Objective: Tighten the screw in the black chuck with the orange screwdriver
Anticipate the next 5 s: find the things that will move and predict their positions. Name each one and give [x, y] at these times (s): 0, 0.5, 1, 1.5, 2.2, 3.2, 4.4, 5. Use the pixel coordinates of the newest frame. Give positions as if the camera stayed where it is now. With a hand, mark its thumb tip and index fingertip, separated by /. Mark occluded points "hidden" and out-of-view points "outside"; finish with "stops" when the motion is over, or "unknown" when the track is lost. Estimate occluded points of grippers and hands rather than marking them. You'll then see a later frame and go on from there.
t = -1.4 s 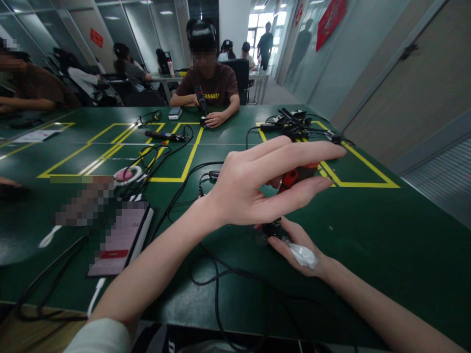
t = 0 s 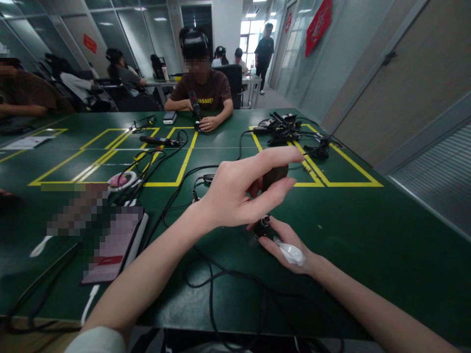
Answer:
orange and black screwdriver: [268, 183] [269, 181] [271, 184] [272, 181] [270, 185] [277, 192] [271, 187] [267, 180]
left hand: [292, 185]/[301, 168] [281, 184]/[315, 160] [273, 190]/[322, 149] [284, 191]/[298, 163] [289, 195]/[294, 166] [292, 200]/[307, 165] [279, 184]/[298, 152] [273, 183]/[300, 163]
right hand: [256, 238]/[246, 225] [256, 238]/[246, 227] [256, 238]/[246, 226] [256, 239]/[246, 226] [257, 238]/[247, 226] [256, 240]/[250, 235] [257, 239]/[250, 233] [257, 238]/[248, 227]

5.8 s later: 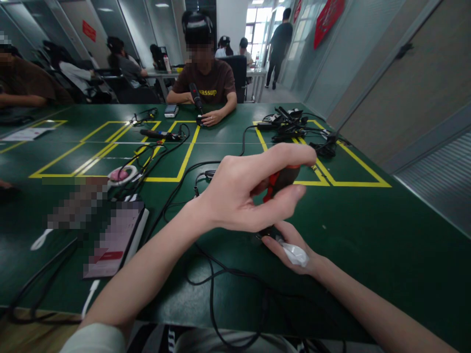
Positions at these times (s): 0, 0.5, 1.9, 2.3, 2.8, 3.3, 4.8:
orange and black screwdriver: [277, 185] [269, 175] [260, 175] [261, 175] [264, 172] [268, 177] [289, 180]
left hand: [301, 189]/[314, 172] [313, 189]/[275, 176] [301, 174]/[271, 174] [305, 175]/[273, 174] [291, 170]/[286, 176] [289, 178]/[316, 159] [287, 185]/[330, 156]

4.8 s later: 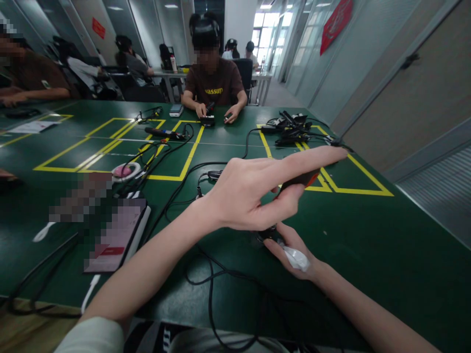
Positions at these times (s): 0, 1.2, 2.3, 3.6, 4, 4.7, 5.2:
orange and black screwdriver: [294, 183] [286, 185] [297, 196] [287, 185] [279, 187] [292, 185] [296, 189]
left hand: [292, 188]/[337, 162] [313, 195]/[306, 177] [334, 213]/[347, 186] [318, 193]/[320, 176] [316, 186]/[303, 183] [311, 189]/[335, 179] [335, 203]/[366, 181]

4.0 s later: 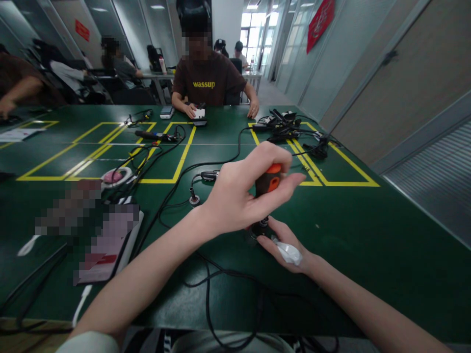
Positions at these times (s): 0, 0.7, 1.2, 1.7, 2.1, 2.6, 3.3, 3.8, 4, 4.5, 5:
orange and black screwdriver: [266, 185] [277, 183] [282, 186] [291, 179] [288, 187] [273, 185] [275, 180] [266, 177] [266, 176] [270, 192] [271, 183]
left hand: [301, 182]/[288, 180] [294, 186]/[317, 175] [318, 198]/[345, 175] [302, 186]/[347, 162] [329, 202]/[335, 185] [306, 195]/[298, 185] [316, 196]/[296, 173] [298, 174]/[304, 166] [309, 173]/[287, 176] [297, 167]/[306, 179] [290, 140]/[313, 189]
right hand: [254, 236]/[244, 222] [253, 236]/[244, 225] [253, 235]/[247, 231] [253, 236]/[244, 226] [253, 235]/[246, 230] [254, 236]/[244, 223] [254, 236]/[245, 228] [254, 236]/[244, 224] [253, 236]/[243, 225] [253, 236]/[244, 226] [254, 236]/[244, 220]

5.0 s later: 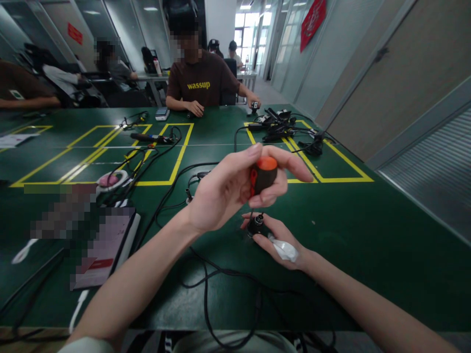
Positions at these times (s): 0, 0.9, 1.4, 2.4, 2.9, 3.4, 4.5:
left hand: [276, 138]/[302, 186] [283, 143]/[281, 186] [285, 146]/[286, 189] [277, 130]/[264, 198] [280, 142]/[270, 192] [290, 141]/[266, 182] [279, 134]/[278, 193]

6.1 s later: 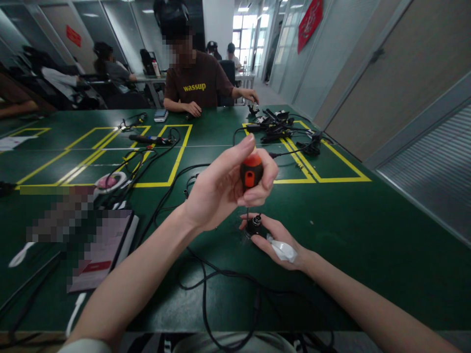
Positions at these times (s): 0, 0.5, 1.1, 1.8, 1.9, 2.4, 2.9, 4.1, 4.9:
left hand: [275, 132]/[263, 189] [272, 131]/[267, 178] [272, 132]/[267, 180] [269, 130]/[263, 181] [269, 130]/[262, 181] [271, 128]/[263, 181] [281, 139]/[265, 163] [273, 128]/[262, 182] [271, 130]/[259, 182]

